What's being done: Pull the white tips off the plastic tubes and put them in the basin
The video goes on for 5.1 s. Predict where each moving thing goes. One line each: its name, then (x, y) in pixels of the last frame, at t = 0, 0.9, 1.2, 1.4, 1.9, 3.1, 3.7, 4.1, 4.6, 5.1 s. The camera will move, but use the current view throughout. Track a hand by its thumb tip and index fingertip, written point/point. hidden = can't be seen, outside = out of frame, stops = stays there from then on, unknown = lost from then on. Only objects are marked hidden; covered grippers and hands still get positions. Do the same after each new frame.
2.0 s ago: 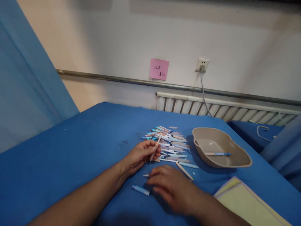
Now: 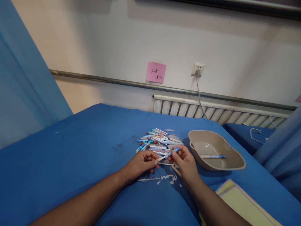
beige pen barrel: (158, 161) (153, 162) (153, 164) (152, 163) (153, 164) (155, 166) (133, 140) (132, 139) (135, 140) (131, 144)
light blue pen sleeve: (173, 152) (169, 161) (169, 163) (168, 163) (168, 164) (168, 166) (141, 128) (138, 128) (140, 130) (138, 138)
left hand: (162, 162)/(161, 163) (162, 165)/(162, 163) (161, 167)/(161, 164) (160, 166)/(159, 163) (160, 167)/(159, 165) (160, 169)/(162, 168) (141, 136)/(141, 136) (137, 134)/(137, 136) (140, 136)/(139, 140) (140, 143)/(138, 145)
right hand: (171, 152)/(173, 150) (163, 164)/(163, 161) (163, 162)/(164, 168) (162, 164)/(164, 163) (162, 166)/(164, 166) (163, 163)/(164, 171) (174, 150)/(174, 157) (172, 169)/(170, 171) (176, 176)/(170, 176) (171, 172)/(168, 170)

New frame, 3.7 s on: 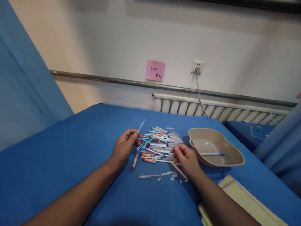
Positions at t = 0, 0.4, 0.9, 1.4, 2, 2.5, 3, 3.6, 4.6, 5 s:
beige pen barrel: (134, 138) (132, 138) (135, 138) (131, 143) (135, 148) (146, 157) (151, 153) (152, 156) stops
light blue pen sleeve: (141, 126) (138, 127) (140, 129) (138, 137) (144, 143) (158, 151) (160, 146) (162, 150) (163, 154) (162, 154)
teal pen topper: hidden hidden hidden hidden hidden hidden (165, 155) (174, 147) (171, 150) (171, 150)
left hand: (141, 134)/(141, 134) (137, 132)/(137, 135) (140, 134)/(139, 138) (140, 142)/(138, 144) (142, 147)/(141, 148) (157, 156)/(155, 158) (160, 153)/(158, 159) (158, 155)/(158, 158) (158, 157)/(158, 162) (159, 158)/(157, 163)
right hand: (174, 148)/(174, 155) (172, 166)/(170, 168) (176, 173)/(170, 173) (171, 169)/(168, 167) (173, 153)/(172, 155) (165, 157)/(164, 152) (167, 155)/(167, 155) (177, 147)/(176, 147) (172, 151)/(173, 150) (172, 151)/(173, 150)

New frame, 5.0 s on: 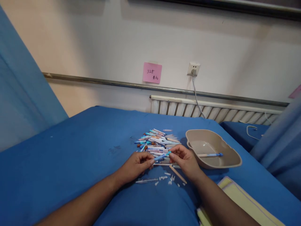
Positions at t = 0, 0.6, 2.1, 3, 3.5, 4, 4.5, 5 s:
beige pen barrel: (149, 162) (147, 170) (145, 177) stops
light blue pen sleeve: (160, 158) (160, 160) (162, 161) (162, 163) (161, 161) (162, 162) (162, 165) (162, 162)
teal pen topper: (169, 153) (169, 154) (171, 155) (169, 156) (168, 154) (168, 156) (167, 159) (170, 157)
left hand: (156, 162)/(154, 167) (156, 161)/(157, 169) (159, 164)/(157, 170) (160, 167)/(157, 172) (159, 164)/(158, 171) (160, 166)/(157, 172) (161, 172)/(156, 170) (161, 169)/(156, 169)
right hand: (170, 155)/(171, 153) (170, 156)/(170, 153) (177, 149)/(168, 155) (169, 153)/(173, 161) (171, 153)/(169, 151) (170, 153)/(170, 157) (168, 155)/(172, 162) (177, 148)/(171, 162)

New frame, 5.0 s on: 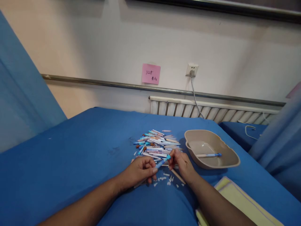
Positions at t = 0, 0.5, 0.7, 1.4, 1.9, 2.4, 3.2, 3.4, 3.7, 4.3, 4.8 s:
right hand: (175, 149)/(170, 163) (172, 148)/(167, 153) (169, 152)/(165, 153) (167, 154)/(166, 156) (166, 155)/(167, 159) (166, 155)/(165, 156) (165, 156)/(166, 158) (165, 156)/(167, 159) (167, 153)/(165, 156) (167, 154)/(166, 157) (166, 153)/(169, 161)

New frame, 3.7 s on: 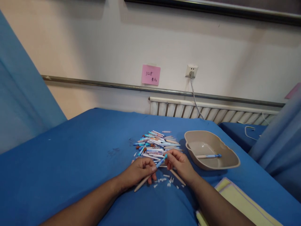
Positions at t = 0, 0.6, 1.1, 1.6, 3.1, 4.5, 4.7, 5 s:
beige pen barrel: (144, 181) (144, 181) (144, 181) (144, 181) (148, 175) (198, 150) (198, 151) (201, 156)
light blue pen sleeve: (160, 163) (161, 163) (161, 164) (161, 163) (162, 155) (210, 150) (210, 150) (211, 156)
teal pen topper: (166, 156) (166, 157) (166, 159) (167, 157) (167, 148) (218, 150) (219, 150) (219, 155)
left hand: (159, 168)/(155, 172) (160, 169)/(155, 173) (160, 169)/(155, 173) (159, 169)/(155, 173) (162, 161)/(157, 165) (206, 147)/(202, 145) (208, 147)/(204, 145) (206, 142)/(204, 142)
right hand: (168, 154)/(165, 157) (167, 155)/(167, 158) (166, 154)/(170, 162) (174, 150)/(166, 159) (168, 149)/(165, 154) (160, 166)/(152, 153) (161, 166)/(153, 153) (162, 162)/(156, 153)

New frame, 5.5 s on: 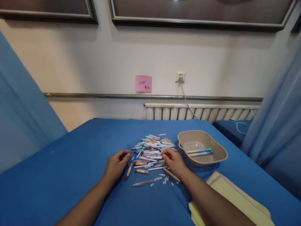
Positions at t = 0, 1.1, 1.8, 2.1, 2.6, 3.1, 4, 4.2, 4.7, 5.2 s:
white pen refill tube: (157, 168) (157, 168) (156, 172) (156, 174) (156, 173) (165, 156) (167, 153) stops
left hand: (132, 154)/(133, 153) (141, 165)/(144, 167) (143, 167)/(147, 167) (145, 168)/(149, 167) (150, 169)/(152, 170) (152, 172)/(153, 171) (153, 166)/(150, 167) stops
right hand: (163, 155)/(162, 157) (161, 169)/(158, 170) (162, 171)/(160, 173) (161, 172)/(159, 174) (161, 174)/(157, 175) (163, 152)/(166, 158) (165, 150)/(165, 154) stops

